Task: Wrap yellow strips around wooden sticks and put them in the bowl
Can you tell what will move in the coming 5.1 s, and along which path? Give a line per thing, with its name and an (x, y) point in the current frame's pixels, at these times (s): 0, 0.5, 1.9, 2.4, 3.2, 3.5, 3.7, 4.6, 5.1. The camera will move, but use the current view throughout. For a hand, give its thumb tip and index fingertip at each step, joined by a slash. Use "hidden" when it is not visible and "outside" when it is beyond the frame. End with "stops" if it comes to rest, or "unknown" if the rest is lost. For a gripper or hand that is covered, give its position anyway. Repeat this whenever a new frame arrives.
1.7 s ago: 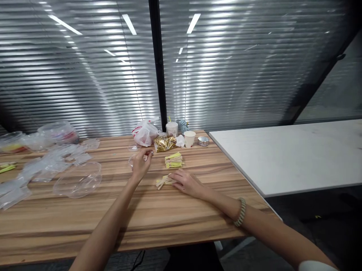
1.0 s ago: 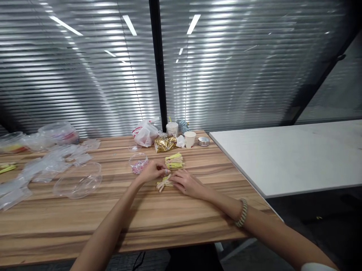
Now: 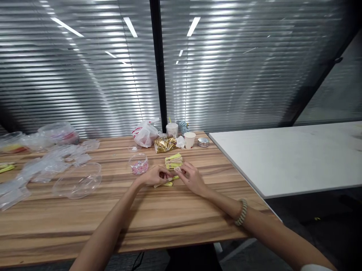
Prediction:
bundle of wooden sticks: (165, 181) (165, 177) (175, 173) (176, 175) (177, 177) (177, 180) (178, 176) (174, 171) (176, 171)
left hand: (168, 182)/(174, 179) (169, 175)/(173, 171) (171, 171)/(171, 167) (173, 171)/(175, 167) (176, 174)/(176, 171) (175, 174)/(176, 166) (174, 172)/(175, 168) (174, 169)/(173, 168) (174, 169)/(175, 166)
right hand: (177, 171)/(179, 174) (178, 168)/(180, 173) (179, 168)/(181, 168) (176, 171)/(176, 172) (178, 169)/(176, 168) (183, 163)/(179, 166) (180, 167)/(174, 165) (176, 176)/(172, 170) (177, 174)/(173, 171)

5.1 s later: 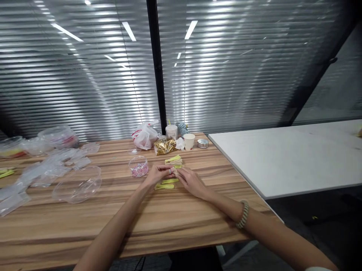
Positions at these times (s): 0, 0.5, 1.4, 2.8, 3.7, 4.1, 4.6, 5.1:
bundle of wooden sticks: (175, 173) (175, 173) (178, 172) (183, 171) (183, 170) (184, 167) (181, 170) (176, 174)
small rubber band: (171, 171) (171, 171) (173, 173) (177, 172) (178, 171) (180, 170) (174, 169) (174, 174)
left hand: (174, 171)/(175, 168) (175, 171)/(177, 170) (177, 175)/(178, 170) (178, 175)/(178, 169) (178, 173)/(178, 168) (181, 177)/(181, 178) (178, 174)/(178, 165) (178, 175)/(177, 170)
right hand: (177, 175)/(173, 173) (177, 176)/(175, 173) (176, 178)/(174, 169) (178, 172)/(176, 172) (180, 171)/(178, 172) (184, 169)/(180, 168) (180, 173)/(177, 162) (184, 179)/(175, 163)

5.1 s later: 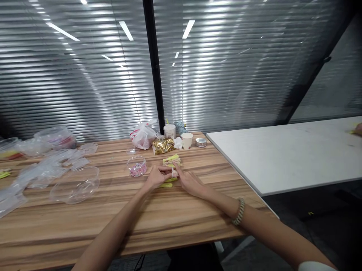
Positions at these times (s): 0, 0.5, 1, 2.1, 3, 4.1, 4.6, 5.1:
bundle of wooden sticks: (175, 173) (174, 172) (174, 169) (173, 173) (172, 172) (178, 166) (176, 165) (173, 174)
left hand: (176, 175)/(175, 170) (174, 170)/(174, 170) (171, 168)/(173, 170) (172, 169)/(171, 170) (175, 173)/(174, 171) (179, 172)/(178, 173) (175, 169)/(176, 172) (173, 171)/(175, 171)
right hand: (183, 178)/(174, 163) (175, 175)/(173, 163) (177, 169)/(170, 167) (175, 173)/(174, 181) (179, 173)/(175, 173) (182, 166)/(179, 166) (181, 168)/(179, 168) (181, 174)/(175, 173)

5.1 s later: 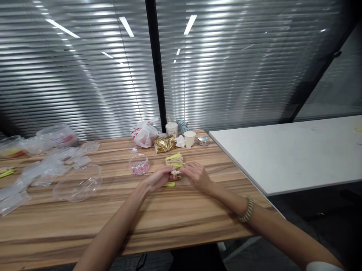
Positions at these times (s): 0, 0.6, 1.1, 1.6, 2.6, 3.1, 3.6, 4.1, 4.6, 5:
bundle of wooden sticks: (175, 172) (176, 168) (179, 166) (177, 166) (175, 170) stops
left hand: (175, 169)/(177, 170) (177, 169)/(176, 170) (180, 171)/(182, 168) (174, 166)/(174, 161) (179, 173)/(175, 169) (177, 170)/(178, 168) stops
right hand: (184, 173)/(178, 171) (184, 172)/(179, 169) (185, 169)/(180, 167) (183, 169)/(179, 166) (180, 171)/(175, 170) (180, 170)/(175, 169) (181, 168)/(177, 169) (181, 167)/(182, 175) stops

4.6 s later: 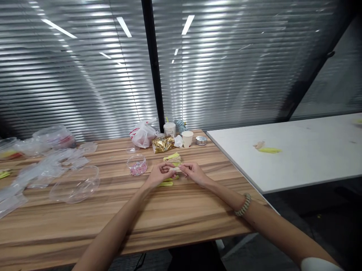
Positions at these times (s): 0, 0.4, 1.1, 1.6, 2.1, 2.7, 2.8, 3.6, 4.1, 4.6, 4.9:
bundle of wooden sticks: (176, 169) (176, 171) (175, 169) (176, 171) (175, 172) (176, 164) (175, 164) (172, 156) hidden hidden hidden
left hand: (177, 172)/(175, 169) (174, 175)/(176, 170) (176, 173)/(176, 167) (175, 174)/(176, 170) (174, 175)/(176, 170) (171, 166)/(170, 164) (171, 166)/(170, 163) (165, 156)/(164, 156) (166, 159)/(169, 157) (172, 169)/(172, 156) (171, 167)/(171, 155)
right hand: (179, 167)/(180, 174) (179, 167)/(182, 176) (180, 166)/(181, 174) (179, 167)/(180, 174) (178, 168)/(179, 174) (182, 162)/(181, 161) (181, 162)/(181, 161) (184, 161)/(180, 155) (177, 166)/(171, 158) stops

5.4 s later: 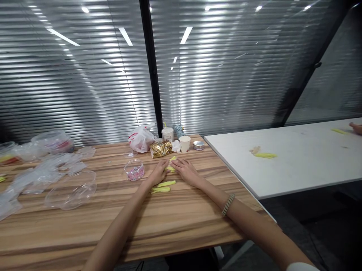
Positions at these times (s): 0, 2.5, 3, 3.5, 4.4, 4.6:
stack of yellow and wooden stick bundles: (171, 166) hidden (72, 199) (82, 199) (98, 198) (106, 202)
clear plastic bowl: (71, 190) (71, 190) (71, 190) (76, 194) (86, 202) (96, 206)
right hand: (176, 170)/(170, 164) (183, 168)/(177, 162) stops

